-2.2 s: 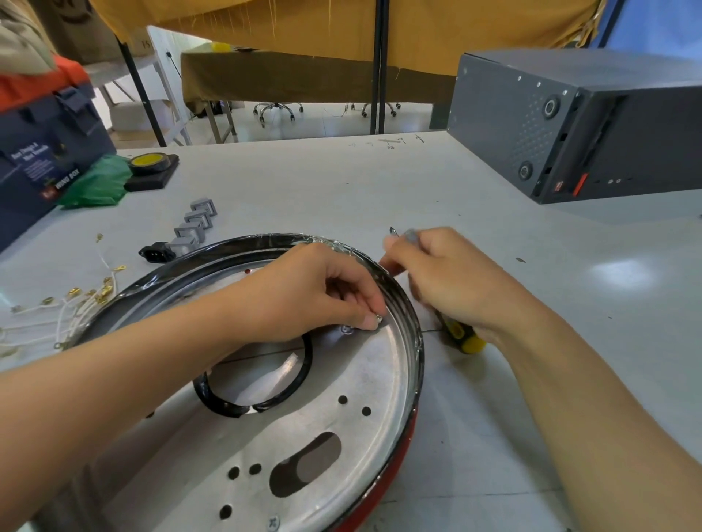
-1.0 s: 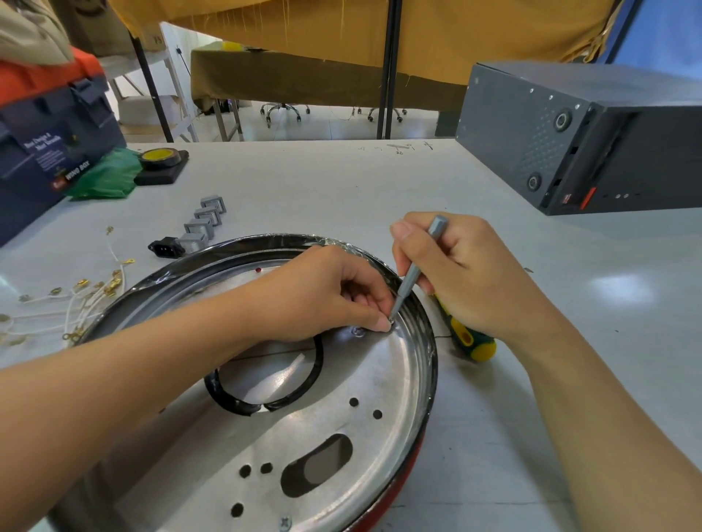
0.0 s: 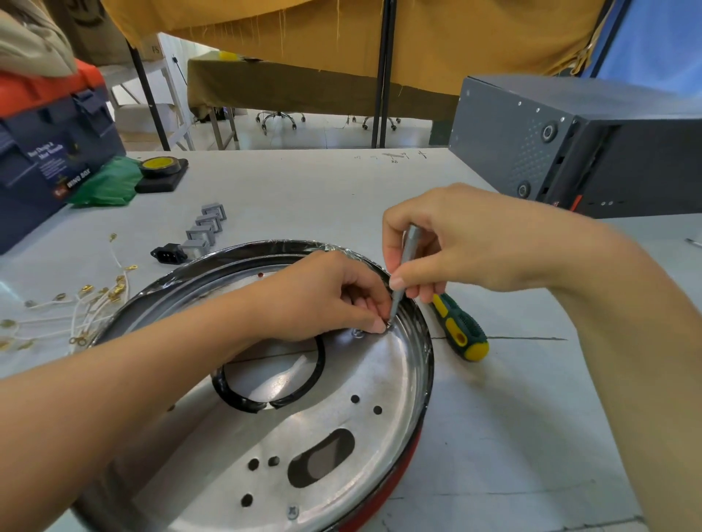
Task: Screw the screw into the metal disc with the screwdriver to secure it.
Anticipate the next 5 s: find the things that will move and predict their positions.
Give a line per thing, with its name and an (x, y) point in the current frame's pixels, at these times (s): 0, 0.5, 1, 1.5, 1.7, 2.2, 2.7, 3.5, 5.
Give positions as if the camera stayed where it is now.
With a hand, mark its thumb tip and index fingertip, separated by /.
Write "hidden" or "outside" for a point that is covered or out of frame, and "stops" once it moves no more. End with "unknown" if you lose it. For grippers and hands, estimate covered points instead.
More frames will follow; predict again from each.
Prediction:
slim grey screwdriver: (403, 274) (402, 272) (393, 275) (399, 275) (393, 275) (390, 275) (393, 279) (393, 279) (386, 282)
left hand: (388, 327)/(393, 319) (365, 362)/(384, 331) (380, 386)/(396, 343) (380, 388)/(392, 351) (381, 386)/(393, 349) (377, 385)/(395, 346) (377, 387)/(398, 343) (376, 385)/(397, 343) (376, 374)/(392, 342)
right hand: (380, 280)/(391, 271) (382, 280)/(398, 275) (358, 280)/(404, 273) (387, 285)/(388, 287) (367, 283)/(394, 279) (370, 285)/(379, 282) (352, 269)/(403, 274) (371, 284)/(394, 281) (370, 276)/(374, 287)

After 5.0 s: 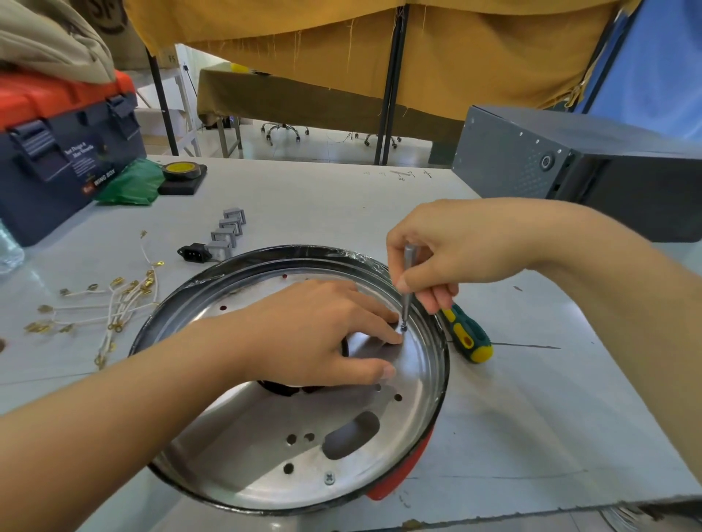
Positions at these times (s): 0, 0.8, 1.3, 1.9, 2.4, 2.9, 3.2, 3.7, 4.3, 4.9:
slim grey screwdriver: (407, 285) (413, 277) (411, 280) (413, 278) (415, 282) (413, 282) (415, 282) (413, 286) (413, 283) (423, 273)
left hand: (398, 365)/(409, 340) (416, 306)/(407, 289) (414, 306)/(408, 293) (416, 305)/(417, 298) (424, 304)/(418, 292) (418, 305)/(413, 302) (418, 307)/(419, 304) (422, 307)/(422, 296) (409, 300)/(411, 300) (406, 283)/(413, 265)
right hand: (393, 279)/(397, 289) (389, 267)/(404, 280) (397, 280)/(392, 283) (389, 271)/(399, 277) (408, 264)/(384, 261) (398, 260)/(395, 261) (398, 258)/(397, 259) (408, 267)/(388, 263) (406, 261)/(397, 255) (419, 237)/(409, 238)

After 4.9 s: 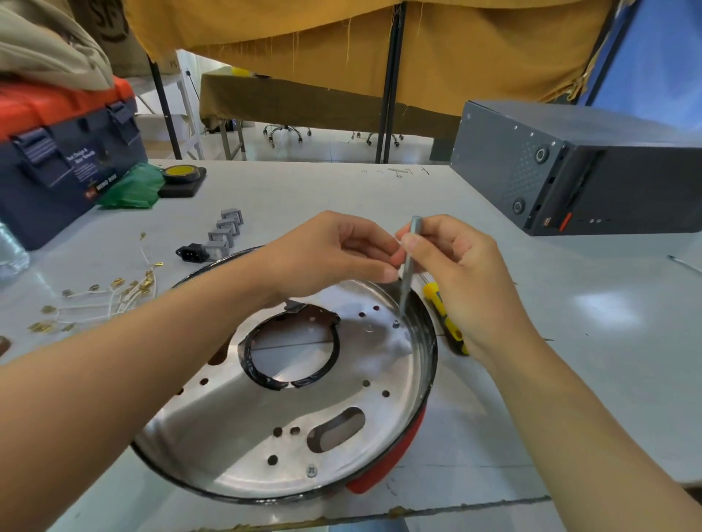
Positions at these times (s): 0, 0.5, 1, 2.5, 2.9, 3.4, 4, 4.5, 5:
slim grey screwdriver: (409, 267) (440, 244) (395, 261) (399, 287) (363, 246) (407, 222) (417, 208) (420, 206) hidden
round metal disc with red base: (286, 365) (286, 365) (307, 359) (264, 341) (270, 339) (280, 316) (279, 295) (283, 296) (294, 325)
left hand: (393, 277)/(401, 259) (231, 265)/(235, 248) (170, 287)/(195, 281) (204, 265)/(214, 263) (225, 287)/(232, 289) (249, 264)/(254, 270) (245, 252)/(254, 260) (250, 254)/(258, 259) (262, 278)/(267, 281)
right hand: (405, 231)/(394, 232) (406, 203)/(391, 207) (369, 271)/(388, 277) (375, 297)/(398, 302) (334, 261)/(369, 269) (379, 233)/(406, 249) (391, 217)/(414, 235) (390, 220)/(402, 232) (380, 247)/(372, 250)

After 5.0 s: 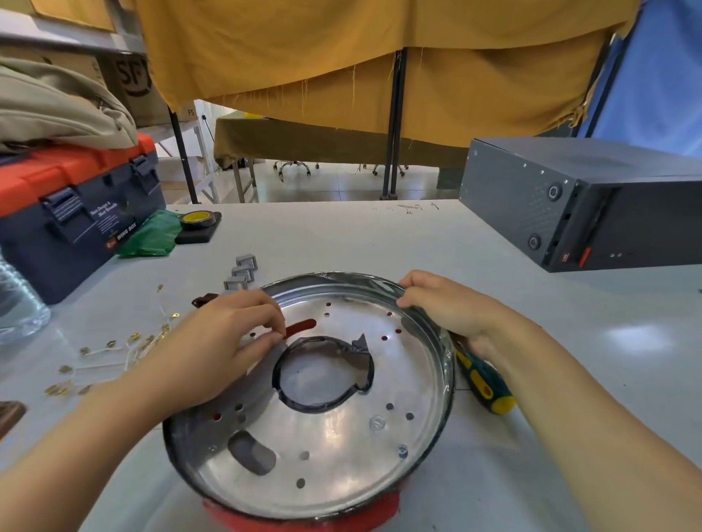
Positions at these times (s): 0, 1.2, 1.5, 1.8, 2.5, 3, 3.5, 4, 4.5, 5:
slim grey screwdriver: hidden hidden hidden hidden (442, 340) (423, 313) (426, 314) (450, 333) (452, 337) (454, 338)
round metal disc with red base: (314, 389) (300, 379) (303, 370) (304, 367) (309, 407) (302, 412) stops
left hand: (279, 335)/(284, 338) (361, 370)/(358, 377) (354, 372)/(364, 365) (362, 369)/(367, 364) (378, 385)/(367, 396) (391, 344)/(400, 345) (402, 350)/(408, 351) (408, 347)/(413, 349) stops
right hand: (397, 297)/(390, 300) (404, 242)/(360, 268) (416, 249)/(372, 270) (419, 252)/(384, 274) (407, 323)/(451, 344) (402, 319)/(418, 333) (405, 323)/(408, 332) (401, 307)/(418, 330) (402, 309)/(425, 329) (402, 309)/(426, 330)

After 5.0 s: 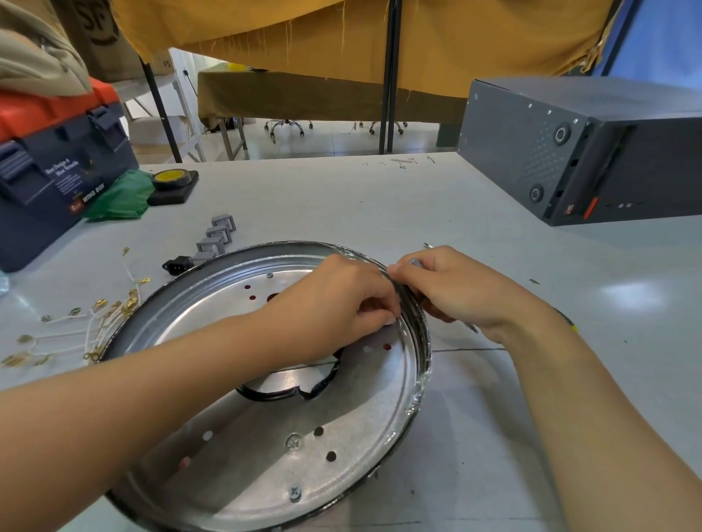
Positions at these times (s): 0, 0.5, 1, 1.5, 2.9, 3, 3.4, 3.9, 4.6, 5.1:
slim grey screwdriver: (442, 296) (443, 295) (446, 249) (413, 264) (404, 267) (403, 267) (402, 269) (408, 269) (399, 272) (401, 265)
left hand: (391, 311)/(398, 313) (396, 314)/(391, 317) (390, 322)/(396, 316) (393, 322)/(392, 317) (395, 321)/(392, 319) (395, 321)/(392, 319) (396, 320)/(392, 318) (388, 356)/(389, 314) (391, 376)/(388, 315) (389, 383)/(374, 326)
right hand: (385, 266)/(411, 288) (385, 267)/(418, 289) (444, 184)/(420, 234) (404, 208)/(403, 261) (380, 222)/(392, 268) (378, 221)/(392, 269) (373, 229)/(396, 268) (383, 261)/(393, 272) (360, 269)/(404, 273) (387, 273)/(388, 276)

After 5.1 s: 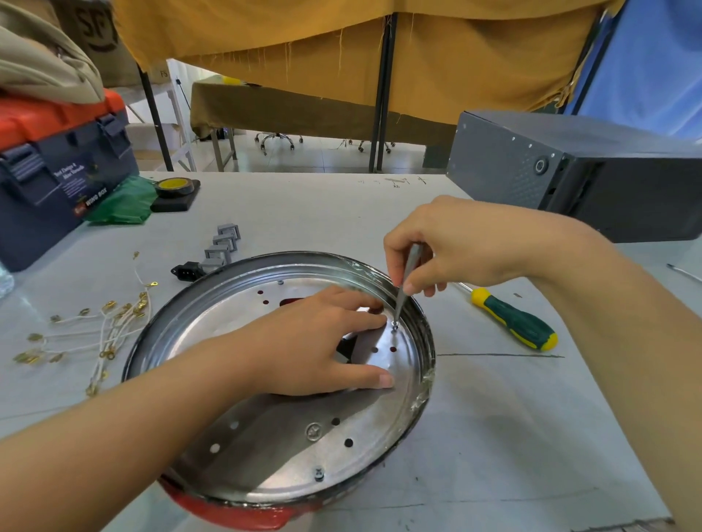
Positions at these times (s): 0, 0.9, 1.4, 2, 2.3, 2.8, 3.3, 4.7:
slim grey screwdriver: (408, 275) (404, 280) (410, 283) (409, 284) (404, 284) (407, 281) (405, 285) (402, 290)
left hand: (399, 378)/(379, 330) (396, 377)/(394, 320) (396, 379)/(394, 315) (394, 377)/(395, 315) (396, 376)/(389, 324) stops
right hand: (394, 282)/(397, 284) (381, 284)/(411, 284) (399, 283)/(405, 286) (395, 288)/(400, 287) (378, 280)/(414, 282) (392, 286)/(398, 291) (383, 290)/(401, 285) (381, 303)/(398, 295)

